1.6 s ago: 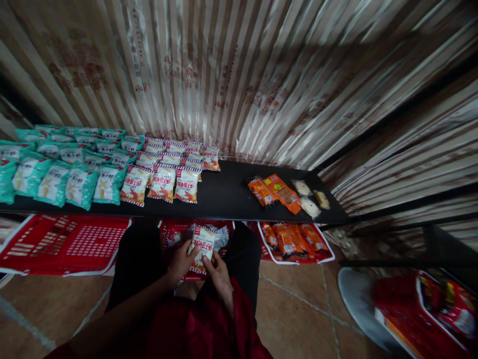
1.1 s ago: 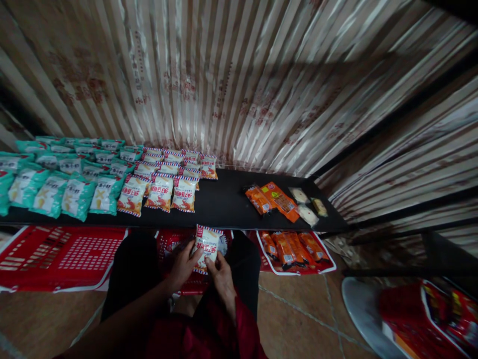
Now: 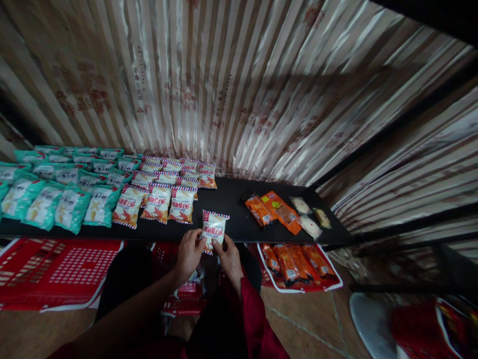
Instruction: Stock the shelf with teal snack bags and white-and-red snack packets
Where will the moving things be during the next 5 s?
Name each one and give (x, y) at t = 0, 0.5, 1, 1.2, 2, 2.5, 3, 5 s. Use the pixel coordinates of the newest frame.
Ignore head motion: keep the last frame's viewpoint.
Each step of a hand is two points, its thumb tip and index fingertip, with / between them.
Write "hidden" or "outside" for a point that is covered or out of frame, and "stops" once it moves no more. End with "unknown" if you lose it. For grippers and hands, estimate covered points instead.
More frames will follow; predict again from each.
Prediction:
white-and-red snack packet: (214, 230) (216, 217) (216, 208) (216, 204) (215, 190) (213, 183) (209, 181) (208, 183)
left hand: (203, 238)/(203, 233) (205, 228)/(207, 222) (208, 223)/(208, 213) (209, 219)/(208, 209) (212, 211)/(210, 199) (210, 207)/(211, 194) stops
right hand: (214, 240)/(216, 233) (218, 226)/(218, 222) (218, 215)/(218, 212) (217, 211)/(217, 208) (217, 196)/(217, 194) (215, 189)/(215, 188) (212, 187)/(216, 181) unknown

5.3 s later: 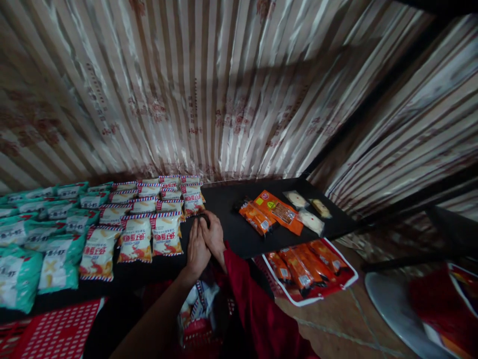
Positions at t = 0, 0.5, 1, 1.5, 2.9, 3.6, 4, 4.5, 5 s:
white-and-red snack packet: hidden hidden hidden (211, 284) (203, 297) (199, 304) (197, 311) (194, 323) (190, 329)
left hand: (205, 238)/(203, 220) (209, 272)/(210, 254) (211, 316)/(212, 293) (212, 322)/(214, 296) (193, 324)/(198, 296) (191, 339)/(195, 305) (192, 339)/(196, 310) (194, 349)/(195, 319) (186, 346)/(193, 320)
right hand: (203, 220)/(202, 212) (210, 258)/(202, 252) (215, 296)/(215, 284) (216, 294)/(222, 283) (214, 288)/(216, 288) (213, 290)/(215, 291) (209, 290)/(212, 294) (203, 295)/(206, 299) unknown

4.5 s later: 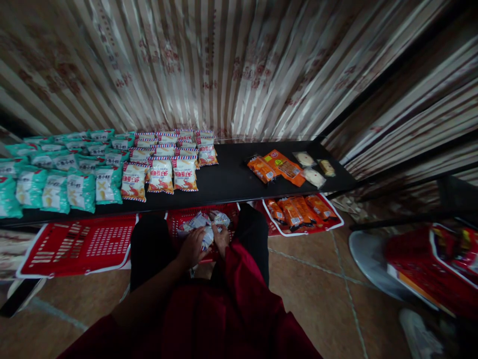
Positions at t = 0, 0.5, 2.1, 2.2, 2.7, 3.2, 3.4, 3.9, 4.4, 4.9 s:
white-and-red snack packet: (207, 237) (205, 239) (200, 245) (199, 244) (202, 243) (206, 236) (208, 234) (213, 228) (217, 223) (219, 218)
left hand: (208, 248)/(208, 234) (202, 247)/(207, 234) (195, 234)/(198, 241) (192, 231)/(197, 238) (199, 232)/(198, 237) (201, 228)/(202, 225) (202, 224)/(202, 220) (209, 224)/(206, 226) (215, 230)/(211, 223) (216, 230)/(213, 220)

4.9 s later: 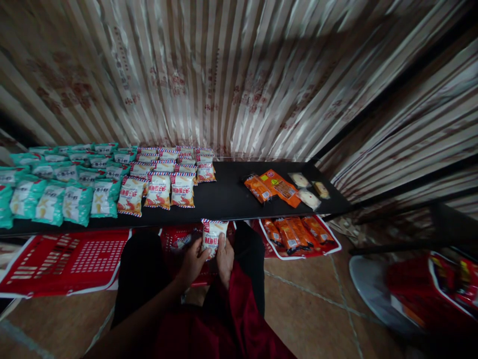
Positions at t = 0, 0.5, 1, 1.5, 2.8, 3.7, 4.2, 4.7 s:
white-and-red snack packet: (214, 237) (214, 228) (215, 216) (215, 206) (211, 183) (207, 177) stops
left hand: (210, 250)/(207, 239) (211, 237)/(210, 229) (211, 226)/(209, 217) (208, 215)/(207, 208) (211, 204)/(207, 192) (209, 199)/(204, 186) stops
right hand: (223, 235)/(214, 238) (223, 232)/(218, 228) (220, 223)/(217, 219) (218, 211)/(217, 208) (215, 186)/(213, 187) (211, 180)/(213, 177) stops

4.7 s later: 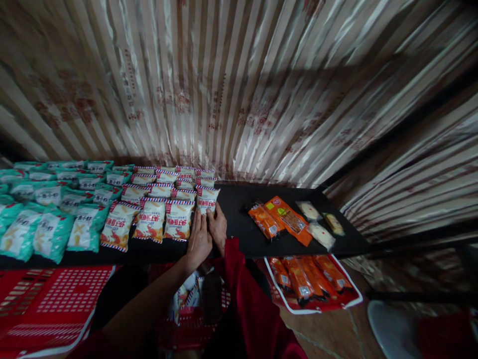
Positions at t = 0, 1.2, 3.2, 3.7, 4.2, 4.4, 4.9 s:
left hand: (205, 233)/(205, 214) (209, 268)/(213, 248) (196, 319)/(200, 301) (189, 304)/(193, 286) (191, 299)/(193, 283) (190, 300)/(190, 286) (181, 293)/(183, 289)
right hand: (210, 210)/(214, 201) (218, 247)/(213, 237) unknown

